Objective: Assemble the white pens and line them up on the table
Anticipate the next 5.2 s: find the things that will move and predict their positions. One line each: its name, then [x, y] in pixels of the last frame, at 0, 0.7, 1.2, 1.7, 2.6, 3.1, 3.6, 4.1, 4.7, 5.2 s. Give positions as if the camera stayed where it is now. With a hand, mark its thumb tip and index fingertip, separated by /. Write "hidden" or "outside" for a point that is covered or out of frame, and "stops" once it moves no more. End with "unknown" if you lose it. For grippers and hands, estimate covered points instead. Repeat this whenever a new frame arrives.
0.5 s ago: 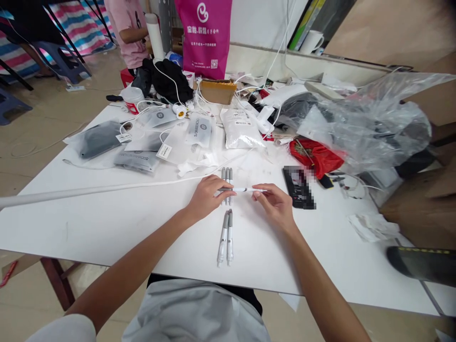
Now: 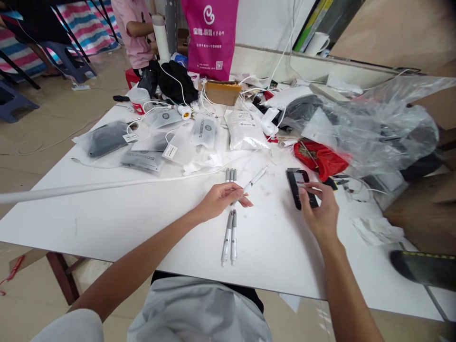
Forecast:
white pen with grey grip: [249, 184] [244, 183] [239, 183] [241, 190] [236, 183] [235, 183] [233, 183] [232, 185] [235, 190] [238, 195]
left hand: [246, 190]/[245, 197] [247, 190]/[247, 192] [243, 188]/[247, 191] [244, 195]/[243, 175] [236, 186]/[236, 182] [236, 186]/[236, 182] [235, 184]/[235, 179] [231, 181]/[231, 178] [233, 184]/[235, 181] [241, 189]/[249, 183]
right hand: [299, 192]/[306, 184] [317, 206]/[323, 199] [315, 205]/[320, 198] [312, 206]/[315, 198] [313, 207]/[311, 199] [309, 206]/[310, 195] [309, 205]/[312, 193] [312, 205]/[313, 196] [307, 205]/[308, 198] [244, 182]/[239, 181]

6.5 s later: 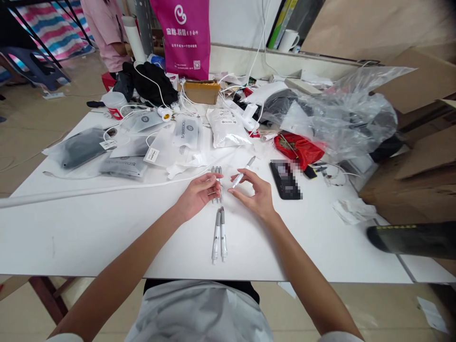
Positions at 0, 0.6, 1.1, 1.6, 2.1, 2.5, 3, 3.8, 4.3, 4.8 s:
white pen with grey grip: [243, 172] [237, 177] [226, 182] stops
white pen with grey grip: [223, 235] [223, 235] [223, 235] [216, 234] [261, 176] [328, 186] [332, 185] [313, 160] [331, 159] [317, 174]
left hand: [217, 178]/[223, 178] [222, 189]/[216, 194] [230, 224]/[215, 222] [224, 225]/[222, 219] [266, 179]/[260, 172] [288, 194]/[303, 182] [290, 193]/[306, 184] [277, 184]/[289, 174] [281, 182]/[293, 172] [281, 182]/[291, 173]
right hand: [229, 191]/[237, 172] [230, 195]/[229, 179] [230, 197]/[226, 181] [233, 187]/[230, 182] [280, 172]/[268, 178] [332, 177]/[335, 178] [337, 184]/[331, 174] [303, 155]/[293, 166] [382, 143]/[329, 169] [377, 160]/[327, 180]

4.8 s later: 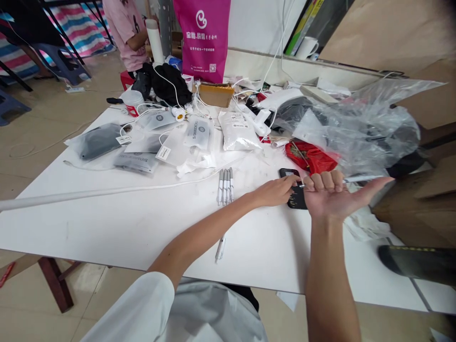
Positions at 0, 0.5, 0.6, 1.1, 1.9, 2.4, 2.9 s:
white pen with grey grip: [329, 184] [336, 187] [335, 187] [341, 189] stops
left hand: [290, 190]/[301, 182] [290, 189]/[301, 181] [290, 189]/[302, 180] [291, 191]/[304, 184] [304, 197]/[317, 193] [291, 190]/[306, 181] [288, 192]/[301, 188]
right hand: [396, 175]/[339, 192] [366, 180]/[334, 195] [369, 180]/[334, 195] [376, 187]/[341, 198] [383, 188]/[347, 199] [379, 186]/[345, 199] [378, 184]/[342, 197]

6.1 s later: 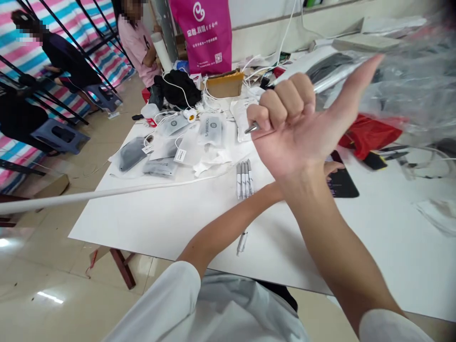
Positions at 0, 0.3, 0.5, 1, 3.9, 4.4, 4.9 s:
white pen with grey grip: [279, 113] [291, 107] [291, 108] [320, 94] [259, 167] stops
right hand: [381, 57]/[305, 117] [350, 68]/[297, 124] [342, 76]/[295, 124] [391, 64]/[321, 119] unknown

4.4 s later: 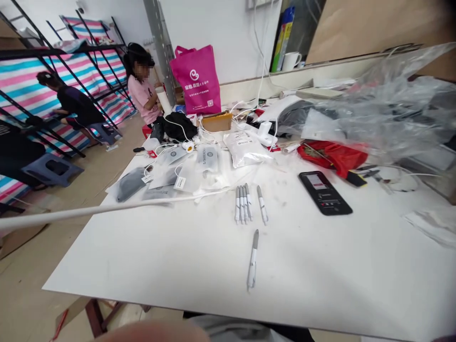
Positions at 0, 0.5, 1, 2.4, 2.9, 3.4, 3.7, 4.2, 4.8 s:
white pen with grey grip: [253, 260] [243, 267] [247, 200] [242, 204] [244, 203] [243, 200] [243, 196] [246, 193] [242, 201]

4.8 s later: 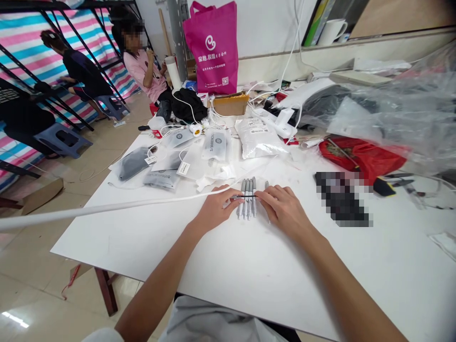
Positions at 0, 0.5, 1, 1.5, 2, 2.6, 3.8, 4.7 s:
white pen with grey grip: [247, 197] [254, 189] [250, 192] [247, 195] [251, 190] [246, 198] stops
left hand: [242, 200]/[244, 197] [233, 191]/[235, 192] [236, 193]/[237, 195] [239, 196]/[240, 193] [236, 193]/[235, 190] [243, 202]/[244, 201] [245, 205]/[245, 201] [243, 201]/[243, 200]
right hand: [263, 199]/[256, 198] [273, 193]/[266, 190] [269, 196]/[262, 194] [266, 197]/[259, 195] [272, 194]/[265, 191] [259, 202]/[253, 198] [255, 206]/[247, 200] [256, 203]/[250, 201]

